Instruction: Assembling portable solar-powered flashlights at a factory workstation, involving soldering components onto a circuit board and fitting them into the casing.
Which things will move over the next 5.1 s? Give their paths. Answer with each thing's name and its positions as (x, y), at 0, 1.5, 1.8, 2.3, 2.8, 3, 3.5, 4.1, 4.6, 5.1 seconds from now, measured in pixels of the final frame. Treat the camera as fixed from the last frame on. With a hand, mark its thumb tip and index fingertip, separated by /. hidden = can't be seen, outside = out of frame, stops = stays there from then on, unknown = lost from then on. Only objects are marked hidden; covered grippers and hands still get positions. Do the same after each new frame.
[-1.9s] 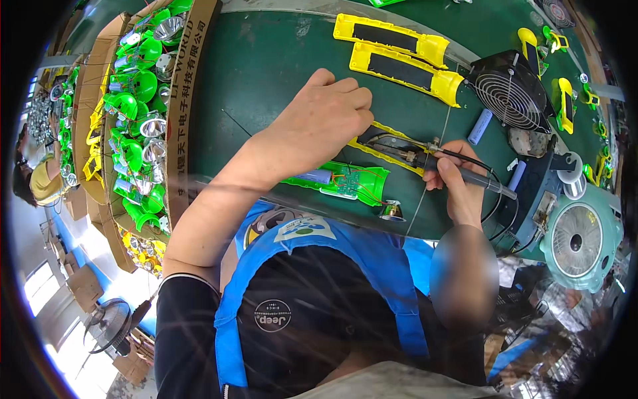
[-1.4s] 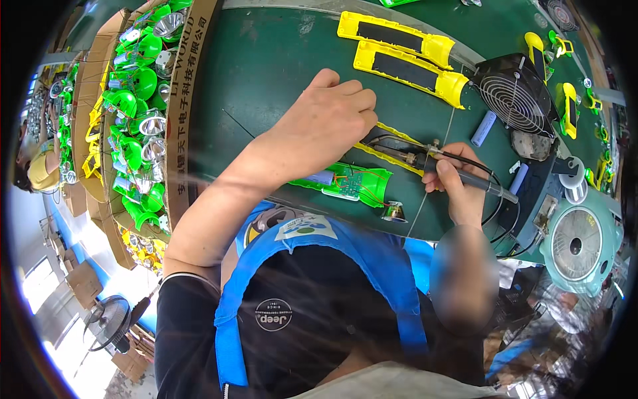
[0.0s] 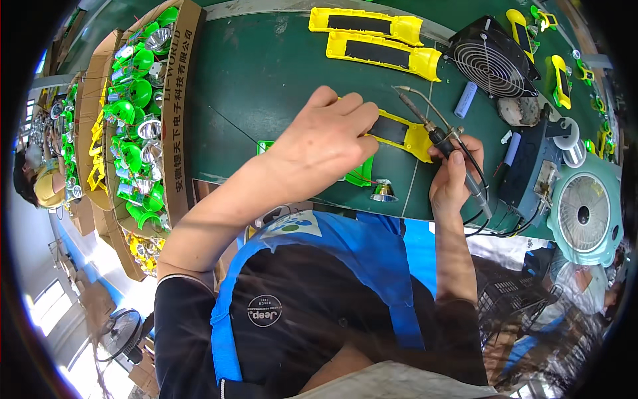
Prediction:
soldering iron with solder feeder: (446, 146) (450, 160) (469, 164) (432, 158) (453, 153) (456, 165) (436, 184) (438, 186) (472, 173) (432, 159)
yellow solar panel casing half: (387, 130) (361, 136) (362, 136) (362, 135) (362, 131) (362, 131) (362, 131) (362, 131) (362, 131) (370, 136)
green casing half with battery and circuit board: (319, 163) (336, 159) (336, 162) (336, 162) (336, 162) (336, 162) (344, 177) (346, 173) (348, 174) (343, 166)
left hand: (353, 154)/(350, 151) (367, 141)/(366, 141) (370, 140)/(367, 139) (370, 139)/(367, 139) (275, 122)/(276, 115) (315, 143)/(333, 130) (337, 173)/(340, 172) (339, 171)/(341, 170) (344, 165)/(350, 158) (365, 140)/(364, 140)
right hand: (456, 152)/(455, 139) (448, 156)/(450, 149) (477, 173)/(475, 159) (432, 171)/(439, 153) (460, 166)/(463, 149) (466, 170)/(463, 158) (435, 176)/(433, 170) (436, 186)/(438, 175) (483, 176)/(474, 165) (429, 168)/(440, 151)

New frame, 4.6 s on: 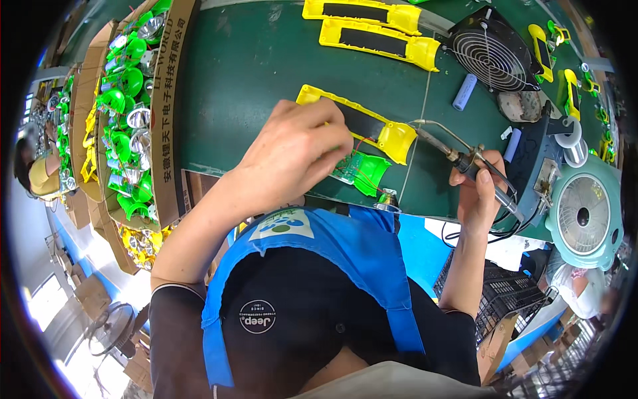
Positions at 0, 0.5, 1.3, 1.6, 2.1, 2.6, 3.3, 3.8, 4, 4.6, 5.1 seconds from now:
soldering iron with solder feeder: (471, 168) (428, 151) (445, 153) (445, 155) (508, 181) (536, 168) (421, 158) (423, 155) (424, 156) (441, 80) (462, 131)
yellow solar panel casing half: (359, 122) (365, 124) (362, 125) (361, 125) (370, 122) (361, 124) (362, 122) (366, 120) (366, 121) (345, 148) outside
green casing half with battery and circuit board: (339, 165) (334, 156) (333, 152) (333, 152) (333, 152) (333, 152) (333, 152) (333, 152) (333, 152) (333, 152) (318, 11)
yellow solar panel casing half: (377, 42) (377, 42) (377, 42) (377, 42) (377, 42) (377, 42) (377, 42) (377, 42) (377, 42) (381, 43) (402, 90)
left hand: (336, 155)/(341, 148) (358, 130)/(358, 130) (360, 131)/(359, 129) (355, 133)/(357, 130) (364, 130)/(365, 128) (363, 125)/(356, 127) (364, 129)/(358, 129) (362, 130)/(356, 127) (363, 129)/(359, 127) (316, 138)/(328, 115) (284, 39)/(257, 8)
right hand: (482, 170)/(473, 159) (425, 160)/(437, 143) (449, 147)/(448, 144) (446, 147)/(446, 143) (522, 185)/(513, 175) (527, 151)/(538, 152) (404, 165)/(425, 151) (410, 164)/(430, 150) (411, 163)/(429, 148) (423, 74)/(444, 58) (448, 131)/(465, 120)

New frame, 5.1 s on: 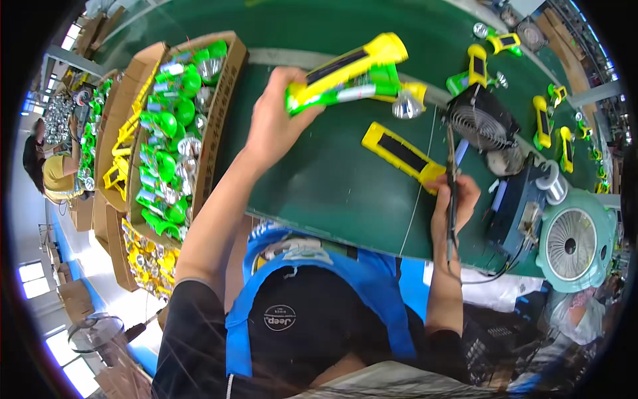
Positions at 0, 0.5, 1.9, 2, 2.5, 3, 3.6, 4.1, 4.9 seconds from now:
soldering iron with solder feeder: (452, 185) (450, 196) (439, 236) (424, 233) (412, 234) (406, 235) (425, 231) (453, 196) (425, 187)
yellow solar panel casing half: (342, 67) (357, 15) hidden hidden hidden hidden hidden hidden hidden
green casing half with battery and circuit board: (346, 91) (361, 29) hidden hidden hidden hidden hidden hidden hidden
yellow solar panel casing half: (404, 155) (399, 156) (377, 145) (377, 145) (377, 145) (377, 145) (377, 145) (377, 145) (379, 172)
green casing half with battery and circuit board: hidden hidden (348, 193) (347, 194) (343, 193) (343, 191) (344, 193) (323, 197) (322, 196)
left hand: (316, 108)/(300, 80) (365, 84)/(361, 65) (338, 192)/(357, 176) (354, 193)/(365, 178) (346, 199)/(348, 194) (345, 198)/(347, 194) (345, 195)/(347, 192) (342, 200)/(343, 183) (354, 154)/(353, 153)
right hand: (440, 185)/(454, 176) (439, 182)/(453, 173) (452, 245)/(450, 230) (437, 237)/(436, 227) (415, 231)/(419, 226) (407, 235)/(415, 230) (423, 235)/(434, 224) (445, 203)/(461, 190) (427, 182)/(426, 180)

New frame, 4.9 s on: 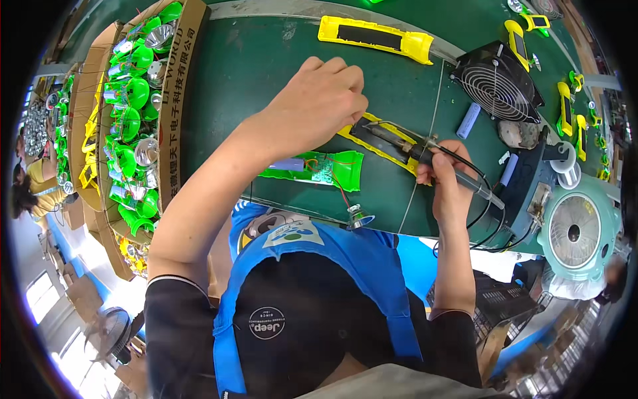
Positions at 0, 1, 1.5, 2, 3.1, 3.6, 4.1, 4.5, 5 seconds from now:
soldering iron with solder feeder: (434, 160) (428, 160) (422, 167) (424, 170) (443, 164) (419, 155) (450, 176) (446, 174) (467, 184)
yellow solar panel casing half: (379, 140) (372, 146) (367, 145) (369, 146) (381, 150) (364, 160) (365, 154) stops
green casing half with battery and circuit board: (309, 168) (309, 168) (309, 168) (309, 168) (309, 168) (335, 184) (337, 179) stops
left hand: (348, 117)/(347, 116) (344, 132)/(340, 130) (342, 131)/(338, 130) (341, 130)/(340, 128) (334, 159)/(341, 145) (371, 176)/(375, 169) (367, 156)/(365, 156) stops
right hand: (437, 154)/(434, 150) (433, 154)/(433, 150) (424, 161)/(426, 156) (427, 164)/(431, 159) (446, 170)/(451, 158) (433, 164)/(432, 149) (456, 169)/(451, 165) (447, 170)/(447, 164) (470, 189)/(471, 174)

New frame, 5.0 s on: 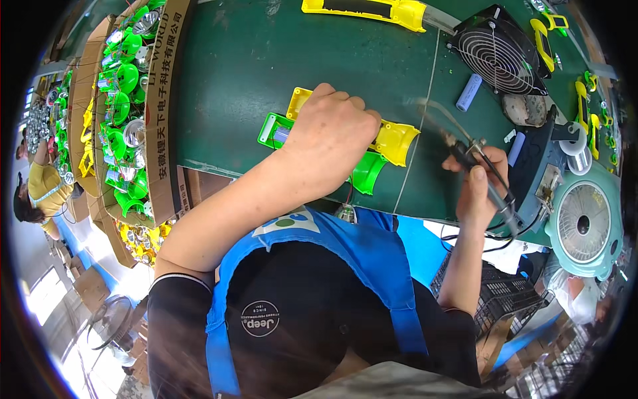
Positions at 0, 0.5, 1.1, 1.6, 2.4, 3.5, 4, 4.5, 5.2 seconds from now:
soldering iron with solder feeder: (469, 162) (421, 151) (441, 139) (431, 179) (423, 181) (427, 182) (414, 205) (428, 205) (458, 176)
yellow solar panel casing half: (353, 125) (351, 126) (355, 114) (346, 110) (346, 110) (346, 110) (346, 110) (346, 110) (334, 113)
green casing half with battery and circuit board: (323, 153) (323, 153) (323, 153) (330, 162) (322, 166) (317, 152) (317, 153) stops
left hand: (358, 132)/(358, 131) (361, 133)/(357, 131) (288, 176)/(313, 165) (327, 164)/(326, 164) (324, 162)/(319, 163) (327, 165)/(324, 157) (325, 155)/(321, 155) (326, 155)/(322, 156) (308, 112)/(307, 90)
right hand: (472, 167)/(474, 152) (416, 159)/(431, 143) (448, 154)/(452, 134) (438, 173)/(432, 164) (433, 183)/(433, 170) (435, 187)/(435, 172) (416, 202)/(423, 195) (430, 199)/(433, 190) (476, 189)/(465, 170)

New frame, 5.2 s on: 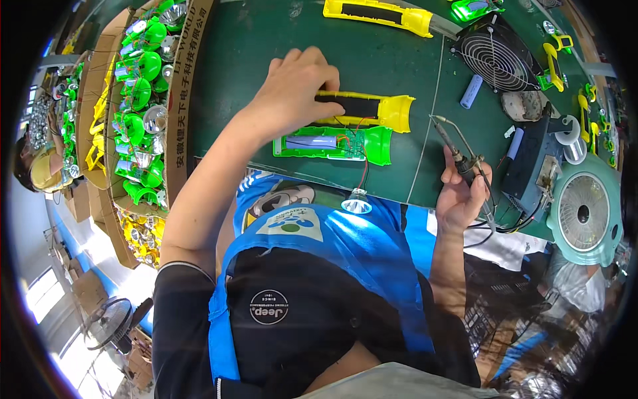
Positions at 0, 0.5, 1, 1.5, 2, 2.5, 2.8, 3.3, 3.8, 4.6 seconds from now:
soldering iron with solder feeder: (466, 168) (470, 170) (460, 174) (451, 134) (429, 80) (485, 130) (467, 181) (429, 159) (424, 163) (444, 163)
yellow solar panel casing half: (354, 108) (333, 51) outside outside outside outside outside hidden hidden hidden
yellow solar panel casing half: (376, 14) (376, 14) (376, 14) (382, 93) (375, 56) (380, 54) stops
green casing half with battery and circuit board: (334, 144) (343, 72) outside outside outside outside outside hidden hidden hidden
green casing half with battery and circuit board: hidden hidden hidden hidden (141, 44) (127, 31) (336, 112) (353, 115) (346, 114) (347, 115)
left hand: (331, 105)/(331, 85) (310, 90)/(297, 61) outside (173, 73)/(173, 57) (135, 77)/(131, 55) (115, 63)/(100, 34) (314, 125)/(325, 92) (354, 116)/(357, 106) (348, 121)/(352, 114) (350, 121)/(352, 114)
right hand: (483, 178)/(472, 162) (487, 184)/(480, 163) (477, 182)/(469, 173) (453, 152)/(462, 131) (426, 74)/(430, 65) (488, 146)/(495, 129) (479, 198)/(478, 180) (443, 164)/(444, 159) (434, 163)/(436, 161) (450, 166)/(454, 157)

